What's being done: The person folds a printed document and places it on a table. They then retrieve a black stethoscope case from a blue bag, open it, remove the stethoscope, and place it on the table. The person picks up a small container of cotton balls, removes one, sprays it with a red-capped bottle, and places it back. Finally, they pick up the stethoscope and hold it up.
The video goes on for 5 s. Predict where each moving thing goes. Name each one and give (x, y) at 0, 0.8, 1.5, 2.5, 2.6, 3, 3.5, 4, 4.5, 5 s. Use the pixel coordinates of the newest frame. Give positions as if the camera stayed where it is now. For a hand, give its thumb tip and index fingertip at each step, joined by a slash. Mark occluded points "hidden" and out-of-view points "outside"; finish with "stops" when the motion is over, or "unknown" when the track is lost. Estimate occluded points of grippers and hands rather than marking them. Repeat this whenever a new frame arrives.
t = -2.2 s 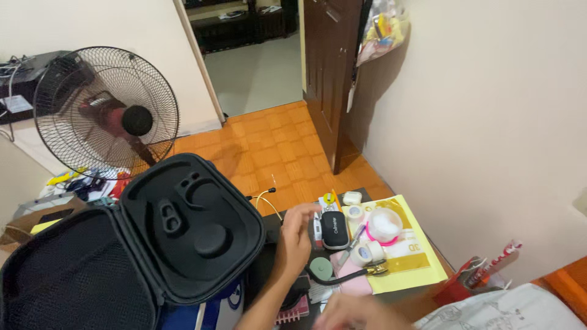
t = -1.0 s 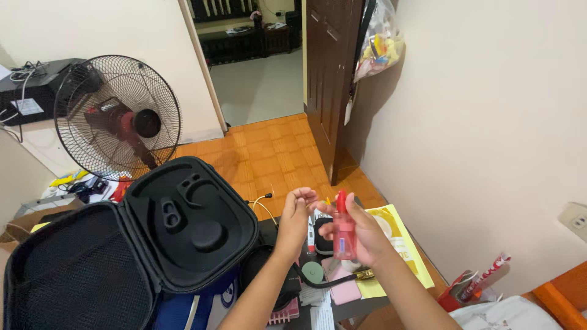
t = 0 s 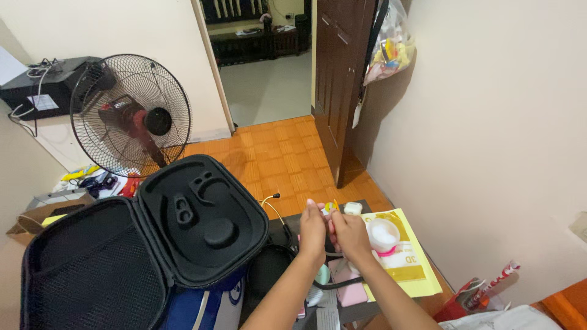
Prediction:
white cotton ball: (311, 203) (313, 215) (315, 226) (297, 221) (298, 221) (342, 233) (396, 248) (393, 299) (384, 295) (378, 249)
black and gold stethoscope: (323, 287) (323, 287) (323, 287) (323, 287) (323, 287) (323, 287) (323, 287) (359, 284) (360, 283) (360, 249)
left hand: (308, 203)/(323, 206) (314, 213)/(322, 208) (322, 221)/(325, 218) (292, 213)/(300, 211) (292, 213)/(299, 212) (315, 219)/(313, 225) (335, 256)/(336, 248) (341, 299)/(339, 289) (337, 299)/(338, 289) (344, 258)/(340, 260)
right hand: (333, 209)/(333, 232) (334, 219)/(333, 243) (338, 215)/(335, 237) (298, 225)/(301, 212) (297, 228)/(304, 205) (321, 235)/(318, 215) (402, 250)/(392, 252) (370, 292)/(387, 287) (367, 288)/(382, 280) (358, 252)/(369, 232)

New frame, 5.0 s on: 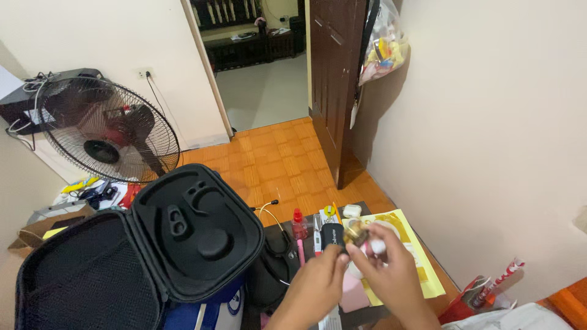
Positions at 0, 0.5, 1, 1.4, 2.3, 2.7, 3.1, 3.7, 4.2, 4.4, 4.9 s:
white cotton ball: (377, 247) (362, 216) (350, 222) (339, 237) (344, 237) (332, 253) (357, 247) (358, 248) hidden hidden hidden
black and gold stethoscope: (345, 251) (327, 244) (325, 245) (323, 242) (323, 240) (327, 247) (342, 253) (335, 257) (312, 255) (314, 254) (312, 289)
left hand: (343, 257)/(339, 259) (337, 248)/(333, 250) (330, 254)/(324, 247) (330, 253)/(323, 246) (328, 241)/(332, 248) (320, 243)/(336, 248) (347, 257)/(346, 236) (347, 267)/(340, 247) (328, 263)/(321, 259) (332, 260)/(326, 252) (317, 219)/(326, 232)
right hand: (357, 251)/(367, 230) (360, 225)/(353, 209) (365, 239)/(353, 225) (356, 244)/(344, 236) (351, 247)/(370, 248) (344, 261)/(356, 259) (367, 252)/(367, 245) (368, 239)/(346, 237) (358, 238)/(343, 235) (344, 244)/(331, 245) (367, 215)/(355, 234)

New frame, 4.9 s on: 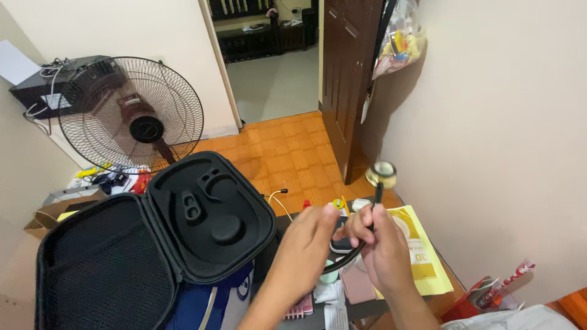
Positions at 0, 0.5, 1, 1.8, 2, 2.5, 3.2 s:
black and gold stethoscope: (344, 261) (322, 247) (296, 229) (307, 214) (305, 210) (272, 227) (258, 231)
left hand: (330, 209)/(337, 223) (327, 180)/(346, 199) (293, 145)/(304, 161) (302, 133)/(307, 151) (303, 125)/(308, 143) (249, 80)/(256, 95) (216, 59)/(224, 80)
right hand: (379, 208)/(365, 226) (333, 198)/(321, 218) (292, 261)/(281, 280) (327, 195)/(302, 221) (312, 224)/(298, 254) (273, 295)/(273, 302) (291, 280)/(280, 252)

